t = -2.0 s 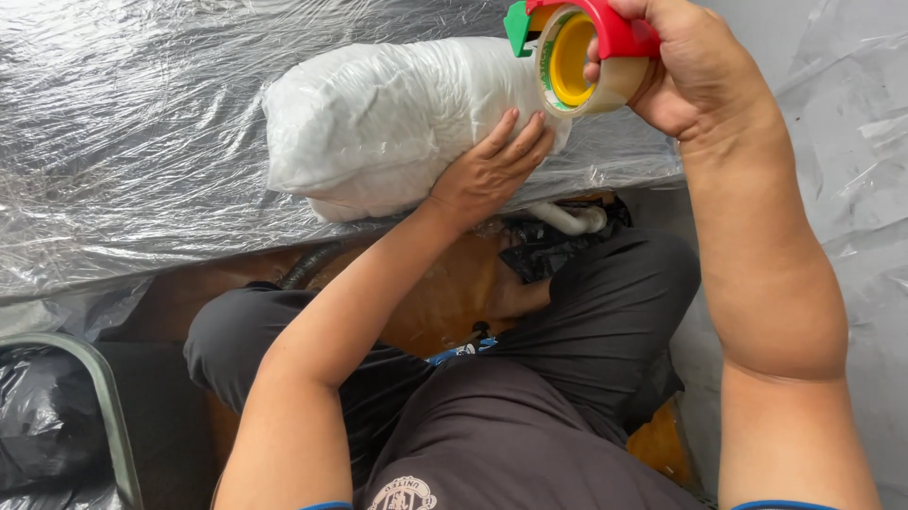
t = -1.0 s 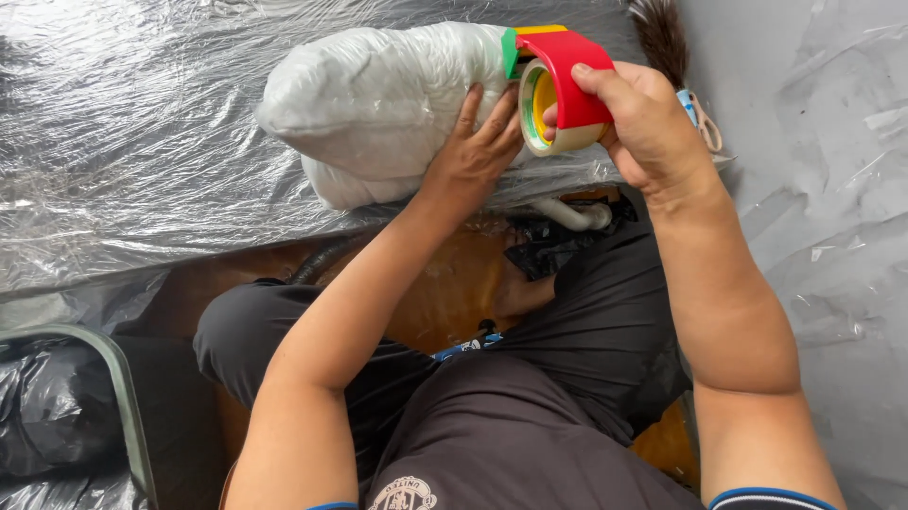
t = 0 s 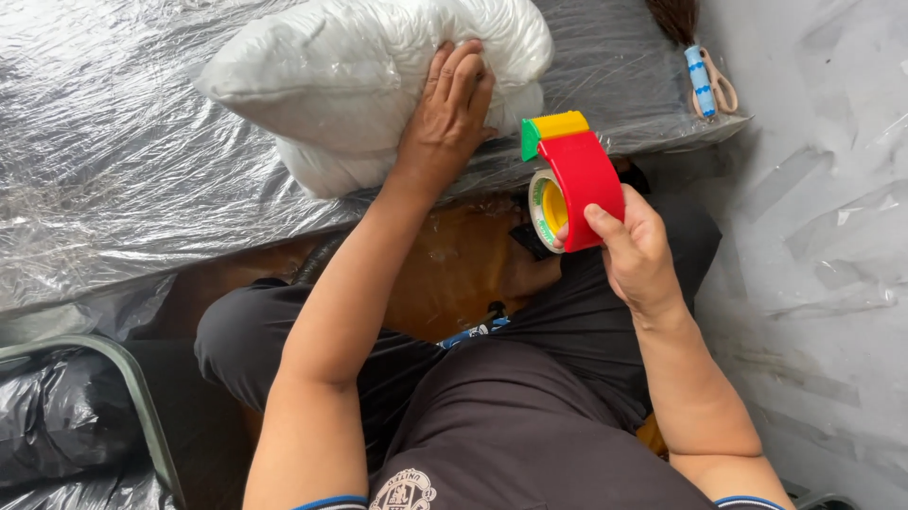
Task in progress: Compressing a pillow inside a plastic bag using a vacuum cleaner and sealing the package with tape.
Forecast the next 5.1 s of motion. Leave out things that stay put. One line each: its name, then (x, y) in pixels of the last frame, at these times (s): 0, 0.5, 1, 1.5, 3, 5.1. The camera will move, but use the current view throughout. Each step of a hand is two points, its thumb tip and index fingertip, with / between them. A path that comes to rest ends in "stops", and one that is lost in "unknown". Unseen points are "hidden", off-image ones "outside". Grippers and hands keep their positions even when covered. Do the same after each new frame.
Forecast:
white pillow in plastic bag: (380, 88) (377, 83) (374, 78) (371, 81) (397, 97) hidden
red tape dispenser with tape roll: (572, 184) (539, 220) (537, 208) (523, 186) (548, 165) (599, 185)
left hand: (490, 125)/(493, 75) (489, 120)/(498, 37) (482, 94)/(480, 8) (503, 113)/(477, 9) (495, 90)/(506, 39) unknown
right hand: (591, 213)/(581, 194) (547, 250)/(539, 226) (542, 238)/(534, 218) (532, 207)/(521, 190) (554, 127)/(547, 147) (630, 199)/(611, 170)

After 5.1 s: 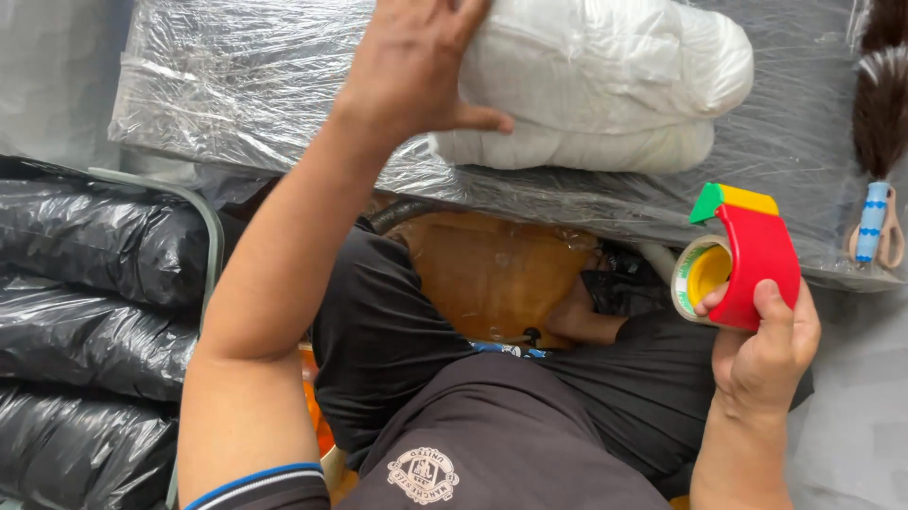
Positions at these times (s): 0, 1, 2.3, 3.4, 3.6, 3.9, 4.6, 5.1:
white pillow in plastic bag: hidden (516, 97) (598, 66) (569, 102) (568, 104) (569, 107) (571, 116) (569, 122)
red tape dispenser with tape roll: (738, 261) (514, 35) (495, 111) (556, 264) (545, 250) (547, 274) (532, 264) (529, 266)
right hand: (769, 289)/(758, 251) outside (494, 113)/(492, 100) (558, 306)/(562, 276) (546, 292)/(548, 263) (543, 314)/(547, 288) (532, 303)/(530, 274) (530, 306)/(526, 272)

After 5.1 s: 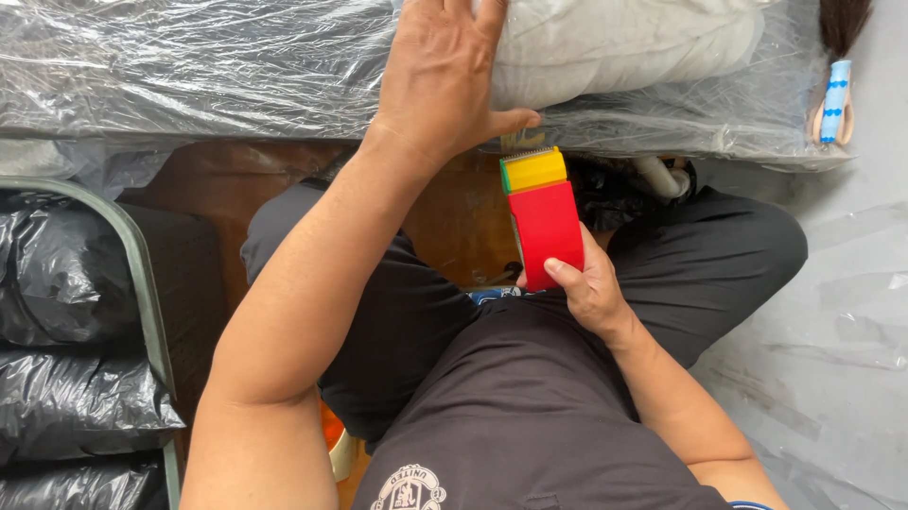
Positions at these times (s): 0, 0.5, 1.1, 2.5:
white pillow in plastic bag: (589, 40) (607, 50) (617, 64) (624, 33)
red tape dispenser with tape roll: (543, 221) (533, 218) (530, 210) (521, 234)
left hand: (534, 108)/outside (521, 136)/(518, 3) (489, 75)/(531, 53) (495, 70)/(541, 39)
right hand: (552, 266)/(539, 227) (545, 246)/(523, 225) (544, 207)/(522, 213) (538, 199)/(518, 210)

